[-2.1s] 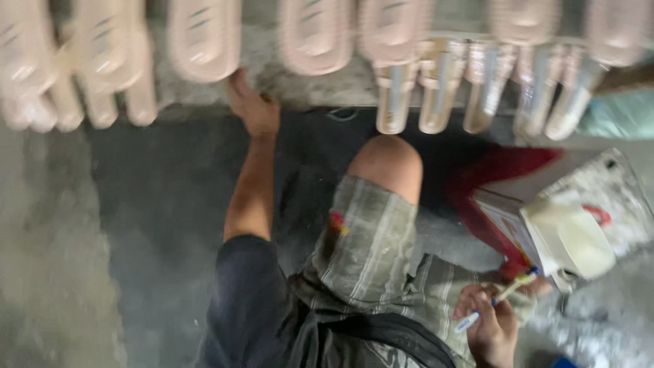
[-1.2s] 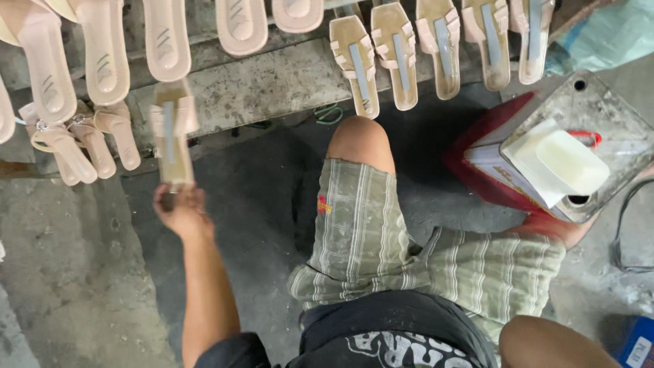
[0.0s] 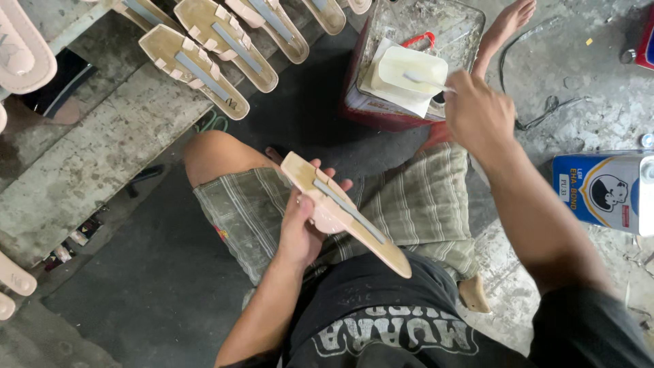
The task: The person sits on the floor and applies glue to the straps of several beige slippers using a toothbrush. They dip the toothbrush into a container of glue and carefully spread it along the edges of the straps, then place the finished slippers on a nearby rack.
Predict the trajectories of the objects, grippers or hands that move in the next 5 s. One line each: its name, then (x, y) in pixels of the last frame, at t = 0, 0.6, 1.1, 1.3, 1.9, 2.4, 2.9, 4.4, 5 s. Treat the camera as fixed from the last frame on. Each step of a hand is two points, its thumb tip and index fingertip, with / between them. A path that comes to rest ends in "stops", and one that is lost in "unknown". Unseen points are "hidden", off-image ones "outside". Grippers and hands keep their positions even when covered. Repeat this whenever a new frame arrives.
white and blue toothbrush: (441, 87) (473, 113) (411, 195) (423, 190) (422, 209) (432, 205) (442, 221) (408, 213) (439, 92)
beige strapped slipper: (342, 213) (334, 177) (370, 165) (374, 169) (389, 179) (401, 199) (406, 210) (374, 233) (362, 230)
left hand: (305, 198)/(317, 163) (357, 209)/(303, 160) (388, 207)/(376, 189) (392, 212)/(382, 191) (402, 225)/(386, 199) (411, 243)/(391, 200) (420, 260)/(383, 188) (334, 197)/(361, 166) (317, 190)/(362, 176)
right hand: (450, 94)/(452, 82) (484, 116)/(476, 106) (418, 203)/(415, 190) (428, 198)/(429, 185) (423, 210)/(422, 200) (432, 207)/(434, 198) (442, 221)/(444, 212) (415, 210)/(415, 200) (453, 99)/(450, 94)

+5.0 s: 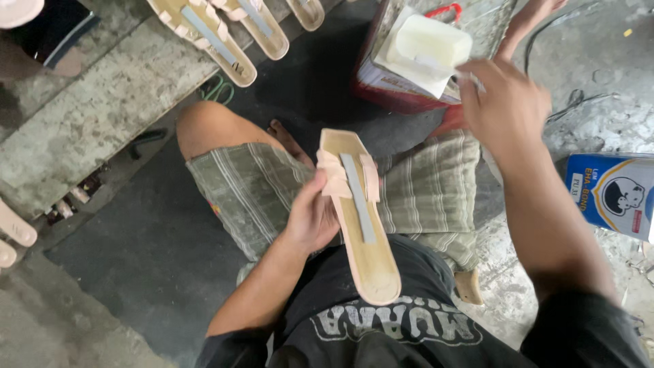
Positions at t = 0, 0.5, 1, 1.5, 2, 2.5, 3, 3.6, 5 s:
white and blue toothbrush: (455, 73) (474, 66) (423, 174) (434, 180) (438, 189) (438, 192) (437, 210) (437, 200) (456, 57)
beige strapped slipper: (357, 210) (359, 199) (401, 208) (406, 221) (405, 220) (401, 214) (395, 205) (387, 192) (351, 149)
left hand: (315, 164)/(363, 155) (323, 168)/(331, 138) (384, 203)/(373, 144) (391, 219)/(383, 154) (386, 209)/(375, 147) (383, 203)/(368, 143) (370, 188)/(350, 134) (369, 182)/(338, 129) (370, 195)/(333, 133)
right hand: (469, 82)/(466, 76) (486, 69)/(482, 64) (428, 179)/(431, 169) (441, 184)/(442, 173) (443, 189)/(449, 181) (444, 195)/(449, 184) (440, 209)/(447, 200) (443, 201)/(445, 194) (458, 63)/(456, 55)

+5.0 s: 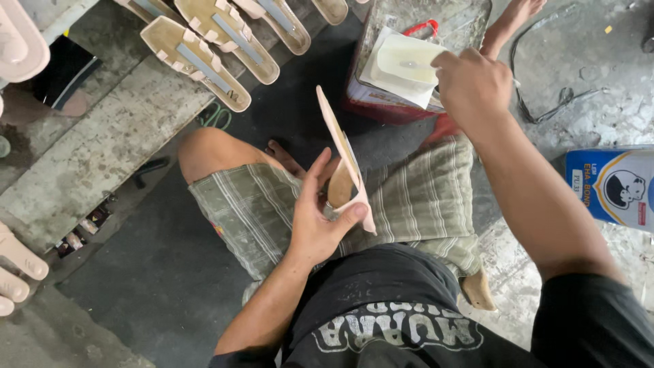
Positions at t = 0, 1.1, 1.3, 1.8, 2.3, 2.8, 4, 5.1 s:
white and blue toothbrush: (439, 68) (407, 198) (409, 201) (417, 228) (423, 216) (424, 199) (434, 199) (429, 185)
beige strapped slipper: (344, 164) (372, 203) (373, 201) (367, 182) (383, 181) (397, 186) (399, 197) (391, 198)
left hand: (366, 207)/(326, 150) (373, 204)/(362, 204) (374, 201)/(363, 200) (369, 179)/(355, 170) (386, 197)/(370, 162) (403, 232)/(389, 170) (377, 221)/(386, 169) (369, 209)/(379, 167)
right hand: (442, 74)/(439, 67) (413, 203)/(407, 194) (413, 204)/(412, 194) (420, 229)/(420, 220) (425, 217)/(428, 210) (428, 200)/(431, 192) (433, 197)/(439, 190) (435, 184)/(439, 181)

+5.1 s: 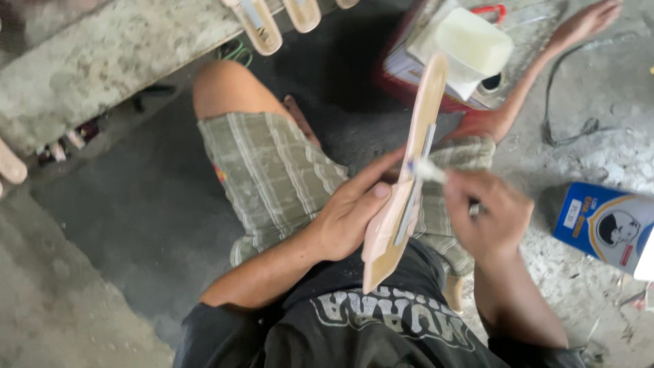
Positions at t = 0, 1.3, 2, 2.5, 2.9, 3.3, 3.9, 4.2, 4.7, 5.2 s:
white and blue toothbrush: (446, 178) (463, 145) (482, 85) (452, 91) (459, 129) (464, 122) (457, 116) (438, 130) (391, 133) (439, 184)
beige strapped slipper: (407, 182) (405, 150) (393, 142) (215, 29) outside outside (186, 5) stops
beige strapped slipper: (7, 162) (7, 162) (7, 162) (7, 162) (7, 162) (7, 162) (7, 162) outside (142, 139) (362, 145)
left hand: (385, 188)/(403, 147) (378, 172)/(381, 122) (391, 240)/(401, 168) (281, 103)/(212, 38) (234, 5)/outside (239, 3)/(173, 5) (77, 169)/(51, 164) (53, 169)/(41, 157) (233, 183)/(223, 167) (306, 106)/(354, 58)
right hand: (452, 179)/(458, 177) (440, 160)/(431, 152) (447, 133)/(444, 100) (445, 95)/(429, 93) (448, 133)/(442, 122) (452, 125)/(441, 120) (442, 116)/(440, 126) (423, 132)/(420, 134) (370, 146)/(377, 145) (414, 202)/(430, 198)

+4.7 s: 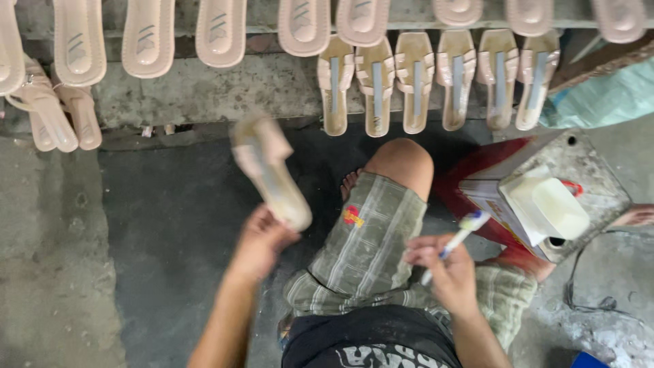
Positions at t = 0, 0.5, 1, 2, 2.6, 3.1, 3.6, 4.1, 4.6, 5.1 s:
white and blue toothbrush: (451, 246) (478, 311) (550, 227) (468, 303) (484, 325) (487, 328) (499, 334) (494, 342) (504, 349) (510, 362)
beige strapped slipper: (270, 172) (448, 258) (461, 279) (503, 275) (503, 276) (507, 291) (514, 323) (510, 324) (507, 340) (505, 360)
left hand: (288, 225)/(284, 206) (410, 203)/(455, 180) (406, 268)/(410, 207) (449, 305)/(468, 284) (452, 309)/(472, 287) (459, 322)/(480, 292) (460, 350)/(492, 293) (465, 363)/(490, 279) outside/(489, 278) outside/(498, 284)
right hand: (429, 249)/(433, 250) (449, 317)/(465, 320) (550, 238)/(551, 228) (473, 316)/(476, 303) (483, 330)/(491, 322) (489, 332)/(493, 326) (503, 334)/(508, 330) (493, 343)/(499, 337) (503, 348)/(512, 342) (511, 359)/(523, 356)

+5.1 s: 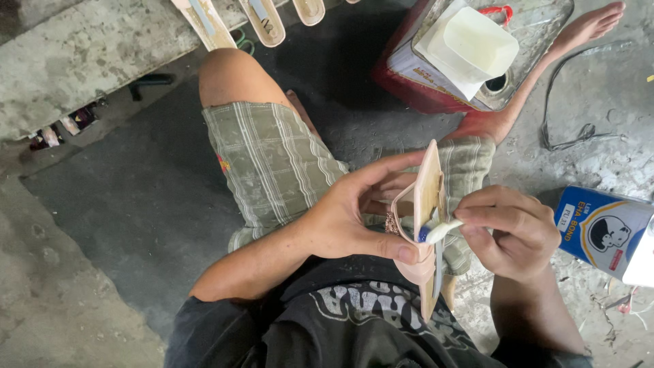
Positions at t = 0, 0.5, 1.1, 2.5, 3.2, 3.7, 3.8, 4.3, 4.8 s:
white and blue toothbrush: (458, 223) (440, 165) (419, 164) (441, 195) (444, 190) (447, 190) (445, 193) (443, 205) (444, 217)
beige strapped slipper: (427, 227) (388, 199) (347, 177) (406, 197) (409, 206) (406, 201) (404, 200) (394, 184) (392, 180)
left hand: (408, 258)/(425, 152) (353, 174)/(393, 134) (305, 117)/(368, 127) (395, 192)/(394, 130) (391, 185)/(391, 131) (388, 180)/(386, 131) (388, 178)/(384, 126) (372, 165)/(363, 117) (366, 155)/(359, 108)
right hand: (459, 220)/(467, 213) (450, 171)/(451, 163) (433, 174)/(430, 163) (443, 194)/(449, 185) (447, 191)/(455, 184) (456, 195)/(461, 183) (448, 195)/(453, 185) (449, 208)/(452, 200) (445, 214)/(452, 208)

